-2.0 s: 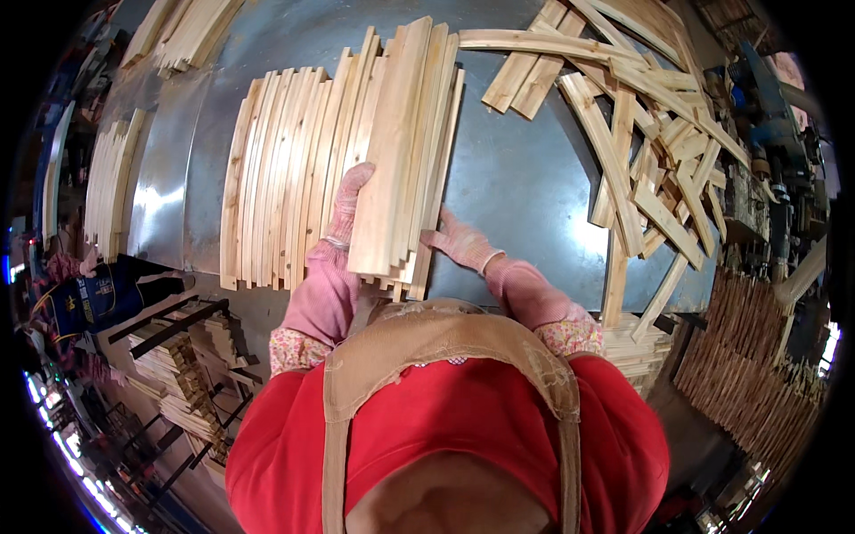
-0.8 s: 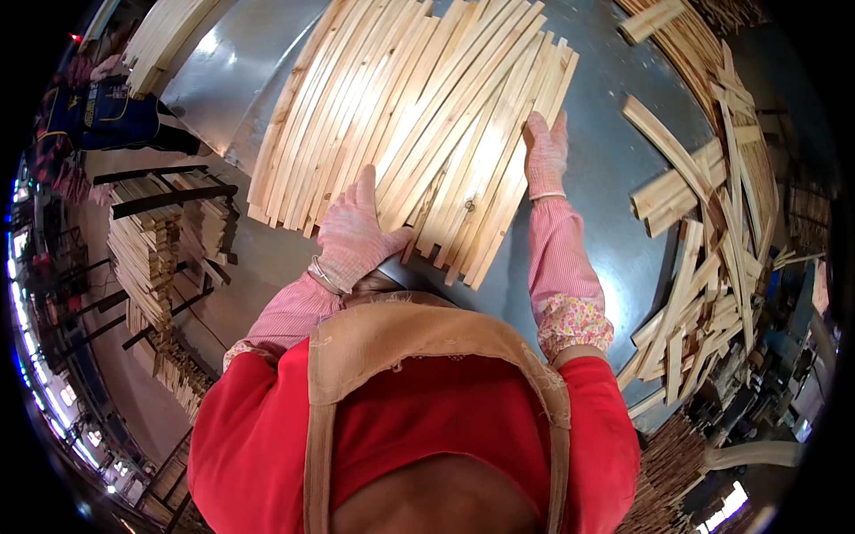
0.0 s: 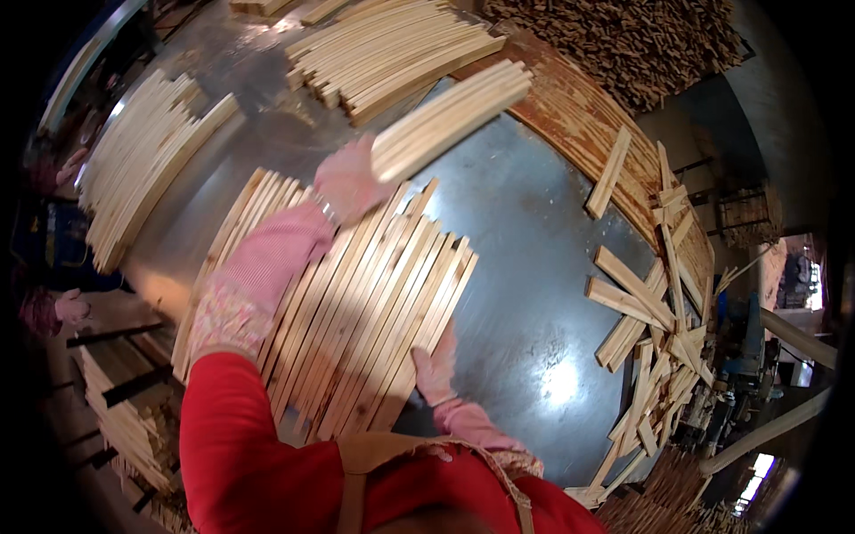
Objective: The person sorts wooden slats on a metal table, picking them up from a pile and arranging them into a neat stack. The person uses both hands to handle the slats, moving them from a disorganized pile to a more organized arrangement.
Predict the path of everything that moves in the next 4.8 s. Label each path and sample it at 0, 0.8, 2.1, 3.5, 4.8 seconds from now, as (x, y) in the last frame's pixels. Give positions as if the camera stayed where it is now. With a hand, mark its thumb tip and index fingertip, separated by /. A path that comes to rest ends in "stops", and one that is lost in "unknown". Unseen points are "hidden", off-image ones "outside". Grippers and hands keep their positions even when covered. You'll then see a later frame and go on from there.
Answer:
large batch of curved wooden slats: (347, 300) (336, 302) (330, 344) stops
wooden slat: hidden hidden (414, 351) (601, 439) hidden
left hand: (390, 184)/(368, 146) (326, 347)/(305, 309) (315, 318)/(296, 293) (497, 406)/(486, 378) (376, 409)/(369, 389)
right hand: (414, 347)/(450, 317) (447, 279)/(471, 252) (529, 378)/(535, 373) (572, 473)/(564, 472) (502, 351)/(509, 323)

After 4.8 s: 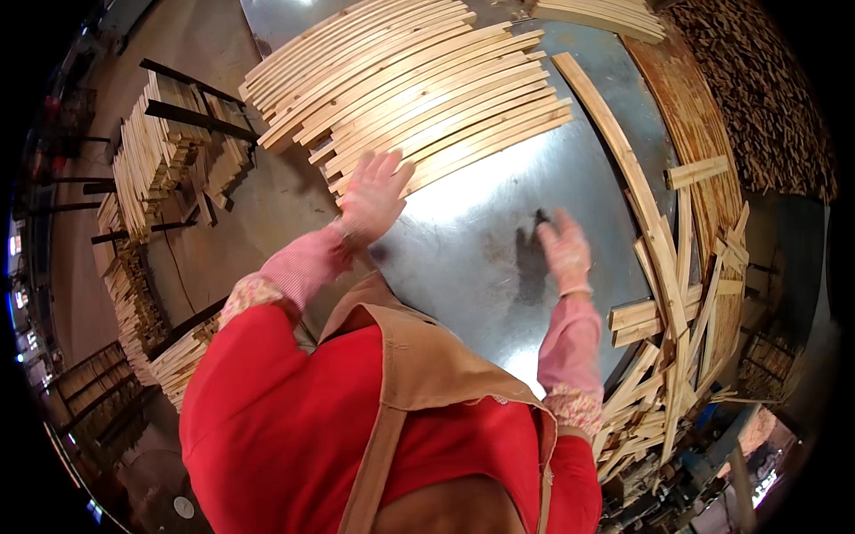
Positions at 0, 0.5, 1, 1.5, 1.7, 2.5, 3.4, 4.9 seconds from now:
large batch of curved wooden slats: (407, 87) (407, 87) (407, 87) (407, 87) (407, 87) (407, 87) (467, 147) (454, 158)
long curved wooden slat: (635, 180) (606, 128) (484, 158) (485, 175) (485, 175) (485, 175) hidden hidden
pale wooden slat: hidden hidden hidden (492, 124) (540, 80) (324, 48) stops
left hand: (400, 197)/(412, 166) (368, 223)/(365, 196) (394, 211)/(392, 181) (423, 177)/(421, 158) (470, 170)/(474, 149) (331, 117)/(313, 86) (439, 123)/(433, 100) (341, 184)/(349, 172)
right hand: (543, 228)/(560, 213) (616, 185)/(634, 172) (440, 196)/(453, 191) (574, 91)/(591, 90) (498, 111)/(516, 100) (480, 179)/(484, 174) (521, 167)/(544, 163) (460, 252)/(483, 229)

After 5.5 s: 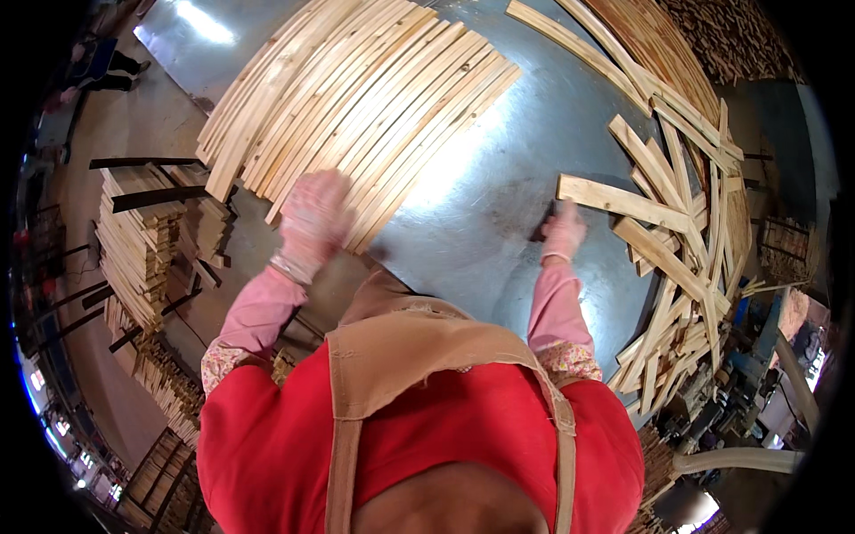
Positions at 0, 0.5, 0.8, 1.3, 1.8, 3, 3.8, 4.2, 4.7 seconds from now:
knotty wooden slat: (625, 203) (557, 172) (455, 148) hidden hidden hidden hidden hidden hidden
wooden slat: hidden hidden hidden (485, 116) (392, 113) (399, 115) hidden hidden hidden
curved wooden slat: (584, 51) (584, 51) (584, 51) (584, 51) (584, 51) (584, 51) (568, 83) (621, 69) (685, 69)
curved wooden slat: (608, 40) (608, 40) (608, 40) (608, 40) (608, 40) (608, 40) (608, 40) (602, 36) (687, 81)
left hand: (350, 208)/(346, 182) (488, 233)/(485, 193) (412, 204)/(399, 160) (431, 188)/(423, 158) (372, 128)/(382, 88) (516, 152)/(520, 107) (523, 35)/(542, 32) (570, 25)/(594, 19) (642, 62)/(650, 42)
right hand: (563, 199)/(553, 209) (517, 184)/(521, 183) (465, 146)/(480, 135) (499, 79)/(521, 63) (456, 120)/(460, 89) (420, 199)/(429, 171) (662, 165)/(667, 174) (673, 171)/(668, 180) (668, 155)/(663, 154)

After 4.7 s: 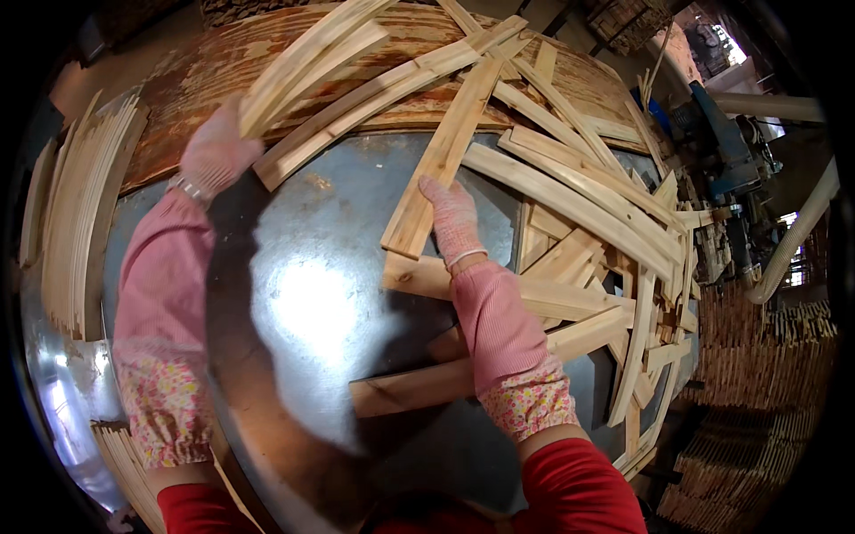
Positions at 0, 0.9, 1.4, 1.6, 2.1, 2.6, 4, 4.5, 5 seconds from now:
curved wooden slat: (305, 56) (274, 437) outside (216, 511) outside outside (299, 528) (283, 533) (273, 507)
curved wooden slat: (327, 64) (273, 403) (227, 524) (214, 501) outside outside (311, 517) (293, 515) (281, 473)
reddish curved wooden slat: (444, 154) (281, 433) outside outside outside (224, 514) outside stops
wooden slat: hidden (480, 366) (480, 366) (480, 366) (480, 366) (437, 343) (312, 460) (299, 479) (286, 427)
pale wooden slat: hidden hidden hidden hidden hidden hidden (518, 330) (476, 309) (315, 437)
left hand: (252, 151)/(237, 106) (334, 513)/(289, 487) outside outside outside outside (344, 518)/(312, 505) outside/(295, 527) (350, 511)/(287, 498)
right hand: (423, 178)/(421, 177) (314, 478)/(309, 444) (343, 516)/(326, 497) (395, 488)/(379, 466) outside/(350, 507) (487, 370)/(490, 316) (327, 476)/(334, 447) (457, 327)/(480, 277) (326, 440)/(340, 422)

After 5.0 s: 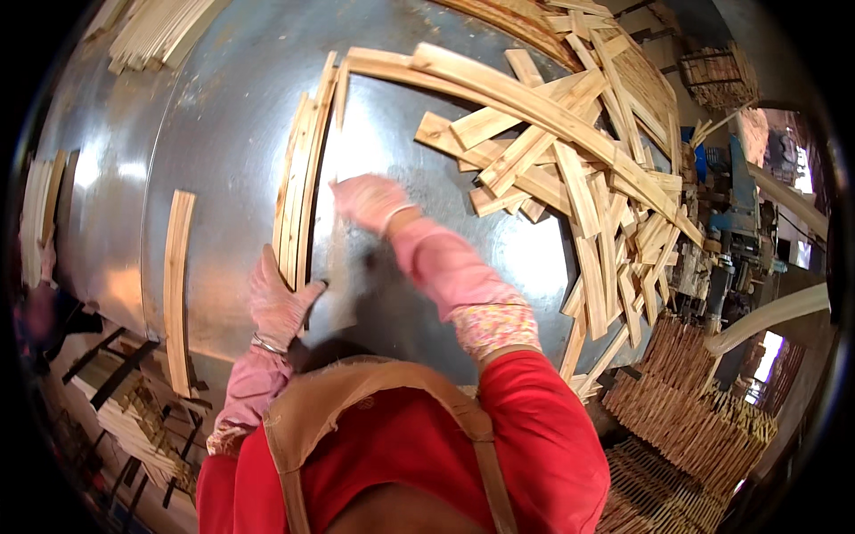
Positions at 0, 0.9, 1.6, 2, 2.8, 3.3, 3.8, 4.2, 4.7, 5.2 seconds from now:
curved wooden slat: (287, 180) (213, 251) stops
curved wooden slat: (298, 180) (285, 219) (285, 219) hidden hidden hidden hidden hidden hidden hidden
wooden slat: (313, 167) (303, 197) hidden hidden hidden hidden hidden hidden hidden hidden
pale wooden slat: (338, 174) (317, 197) hidden hidden hidden hidden hidden hidden hidden hidden
pair of curved wooden slats: (534, 107) (348, 212) (315, 203) (263, 227) (263, 227) hidden hidden hidden hidden hidden
wooden slats held together: hidden hidden (531, 133) (529, 112) (453, 142) (342, 182) (267, 228) (276, 217) hidden hidden
wooden slat: hidden hidden hidden hidden (525, 146) (476, 123) (283, 227) (290, 211) hidden hidden
wooden slat: hidden (518, 96) (518, 96) (518, 96) (518, 96) (518, 96) (518, 96) (518, 96) (479, 110) (373, 199)
pale wooden slat: hidden hidden hidden hidden hidden (539, 179) (539, 179) (557, 111) (524, 150) (409, 230)
yellowish wooden slat: hidden hidden hidden hidden hidden hidden hidden (628, 204) (628, 204) (530, 233)
left hand: (311, 287)/(262, 250) (302, 281)/(266, 246) (304, 296)/(260, 258) (260, 323)/(223, 287) (409, 213)/(410, 203) (307, 292)/(295, 281) (276, 341)/(248, 310) (398, 213)/(387, 173) (450, 179)/(437, 148) (355, 273)/(349, 255)
right hand: (344, 182)/(355, 186) (339, 261)/(351, 236) (397, 194)/(408, 166) (488, 179)/(510, 160) (516, 152)/(543, 133) (482, 167)/(496, 154) (312, 254)/(313, 231) (495, 153)/(532, 138) (463, 227)/(495, 204) (467, 254)/(497, 232)

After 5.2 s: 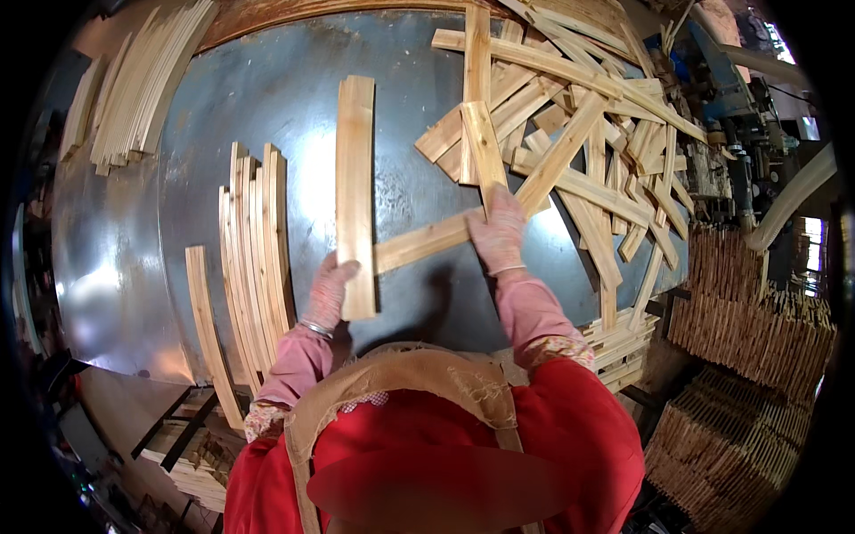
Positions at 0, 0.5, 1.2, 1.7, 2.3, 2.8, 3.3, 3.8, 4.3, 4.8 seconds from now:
wooden slat: (349, 194) (285, 268) hidden hidden hidden hidden hidden hidden hidden hidden
pale wooden slat: (361, 198) (298, 288) hidden hidden hidden hidden hidden hidden hidden hidden
yellowish wooden slat: (486, 167) (426, 206) (200, 316) (208, 322) stops
wooden slat: (477, 60) (477, 60) (459, 80) (395, 175) (307, 258) (295, 251) hidden hidden hidden hidden
knotty wooden slat: (427, 240) (427, 240) (427, 240) (427, 240) (418, 140) (310, 242) (302, 240) hidden hidden hidden
wooden slat: hidden (558, 180) (558, 180) (558, 180) (558, 180) (475, 189) (312, 226) (311, 225) (311, 225) hidden
curved wooden slat: hidden hidden hidden hidden (397, 87) (397, 87) (397, 87) (326, 115) (330, 227) (324, 200)
curved wooden slat: hidden hidden hidden hidden hidden (428, 76) (428, 76) (428, 76) (428, 76) (371, 121)
left hand: (357, 265)/(351, 253) (310, 348)/(278, 334) (227, 351)/(199, 349) (337, 331)/(308, 301) (328, 335)/(291, 309) (328, 342)/(303, 315) (334, 331)/(305, 305) (337, 337)/(315, 312) (341, 334)/(311, 311) (378, 201)/(361, 161)
right hand: (459, 218)/(481, 188) (471, 283)/(490, 243) (451, 158)/(484, 128) (400, 246)/(407, 213) (430, 188)/(442, 165) (449, 217)/(463, 193) (321, 268)/(327, 251) (345, 161)/(370, 132) (368, 149)/(377, 151) (410, 163)/(412, 147)

